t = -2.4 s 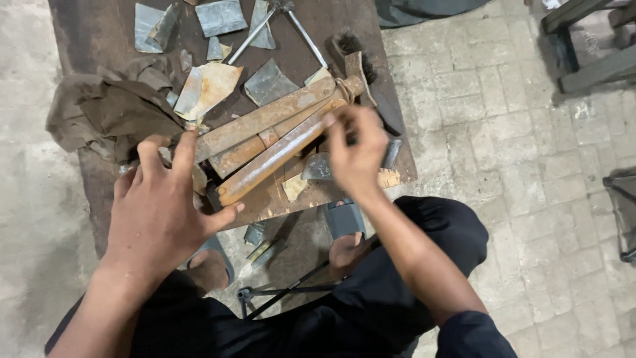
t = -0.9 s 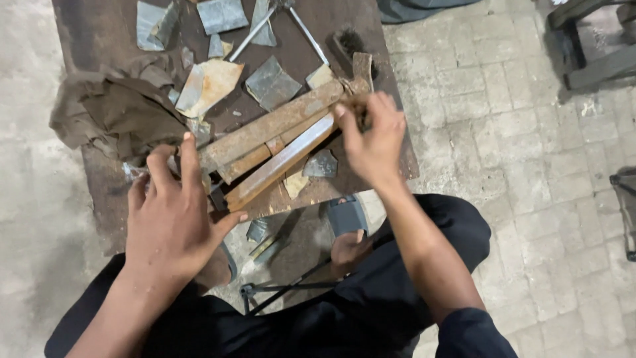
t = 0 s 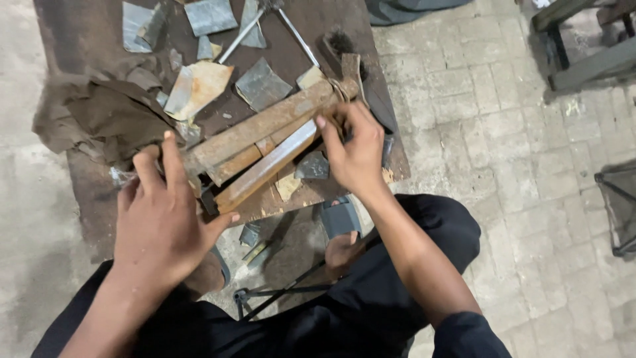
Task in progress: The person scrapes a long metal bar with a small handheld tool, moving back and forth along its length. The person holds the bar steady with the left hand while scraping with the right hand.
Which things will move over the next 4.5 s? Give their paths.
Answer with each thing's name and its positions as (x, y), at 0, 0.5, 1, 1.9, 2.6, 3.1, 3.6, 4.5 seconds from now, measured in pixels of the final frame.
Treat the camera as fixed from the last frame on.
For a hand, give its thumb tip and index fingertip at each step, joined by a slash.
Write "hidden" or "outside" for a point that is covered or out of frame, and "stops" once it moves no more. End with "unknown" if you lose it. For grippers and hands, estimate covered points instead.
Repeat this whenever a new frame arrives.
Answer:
small brown sandpaper piece: (333, 116) (339, 109) (336, 117) (340, 110) (349, 113) (354, 112) (359, 110) (353, 112)
left hand: (239, 219)/(167, 135) (240, 218)/(170, 139) (239, 219)/(171, 140) (235, 218)/(176, 143) (240, 216)/(177, 144) stops
right hand: (322, 117)/(328, 120) (328, 107)/(331, 109) (326, 115)/(328, 123) (338, 106)/(342, 109) (340, 112)/(345, 108) (346, 110)/(348, 112) (353, 105)/(355, 104) (345, 110)/(345, 109)

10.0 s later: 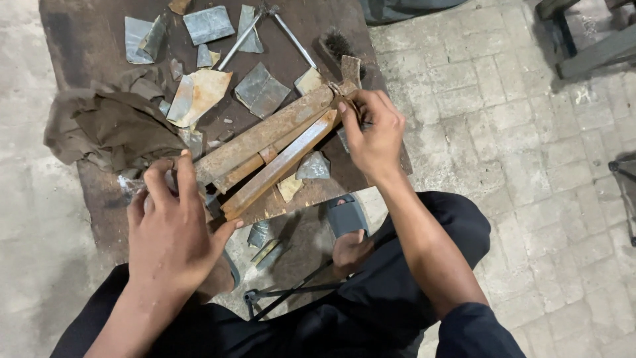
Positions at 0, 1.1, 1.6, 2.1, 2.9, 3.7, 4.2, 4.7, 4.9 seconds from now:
small brown sandpaper piece: (352, 106) (351, 115) (354, 114) (356, 112) (355, 110) (343, 121) (343, 119) (335, 115) (328, 115)
right hand: (344, 102)/(348, 100) (341, 111)/(341, 112) (344, 108)/(345, 110) (350, 107)/(351, 111) (348, 108)/(355, 112) (332, 120)/(334, 118) (335, 115)/(336, 115) (339, 115)/(336, 112) (340, 114)/(336, 109)

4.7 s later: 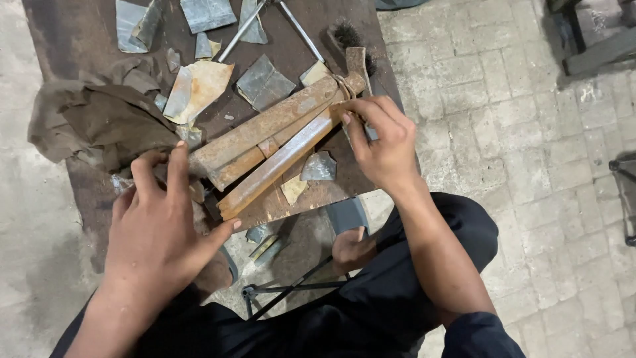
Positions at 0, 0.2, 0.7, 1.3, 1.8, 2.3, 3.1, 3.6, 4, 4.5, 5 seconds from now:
small brown sandpaper piece: (343, 110) (336, 111) (323, 119) (322, 124) (330, 116) (329, 117) (325, 121) (336, 113) (333, 116) (336, 116) (343, 119)
right hand: (347, 111)/(344, 107) (349, 110)/(344, 104) (337, 105)/(331, 102) (338, 118)/(327, 115) (354, 106)/(339, 105) (342, 109)/(334, 110) (336, 117)/(331, 117) (348, 102)/(342, 101) (337, 110)/(340, 107) (336, 112)/(341, 110) (337, 119)/(342, 114)

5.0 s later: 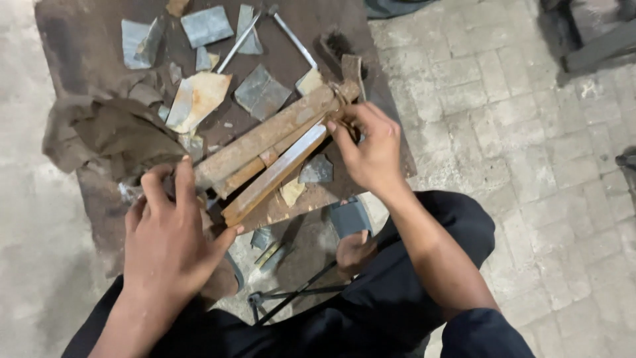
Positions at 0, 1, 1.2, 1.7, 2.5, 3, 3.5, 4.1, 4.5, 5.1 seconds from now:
small brown sandpaper piece: (337, 121) (334, 118) (335, 113) (333, 112) (324, 126) (328, 121) (310, 138) (290, 160) (265, 175) (329, 127)
right hand: (331, 121)/(336, 116) (326, 123)/(328, 121) (330, 113)/(333, 113) (328, 109)/(336, 111) (326, 125)/(325, 123) (334, 114)/(328, 114) (325, 130)/(308, 145) (301, 153)/(290, 162) (261, 175)/(261, 174) (321, 126)/(324, 127)

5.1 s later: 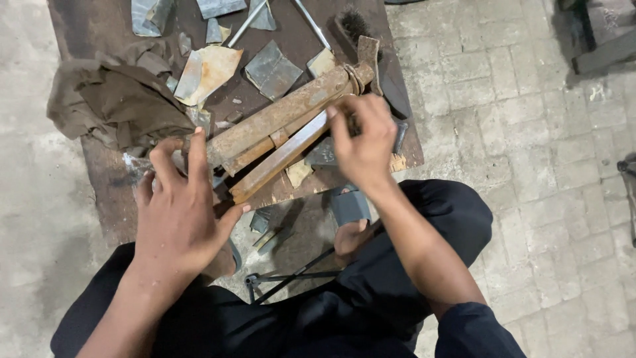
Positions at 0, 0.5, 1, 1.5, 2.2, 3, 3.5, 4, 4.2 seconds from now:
small brown sandpaper piece: (341, 109) (391, 91) (369, 97) (367, 94) (368, 97) (359, 97) (355, 93) (354, 104) (355, 96)
right hand: (333, 107)/(335, 109) (379, 83)/(382, 86) (368, 95)/(368, 94) (369, 98)/(377, 83) (358, 104)/(364, 95) (359, 104)/(363, 95) (357, 93)/(357, 100) (356, 99)/(354, 108) (358, 96)/(356, 107)

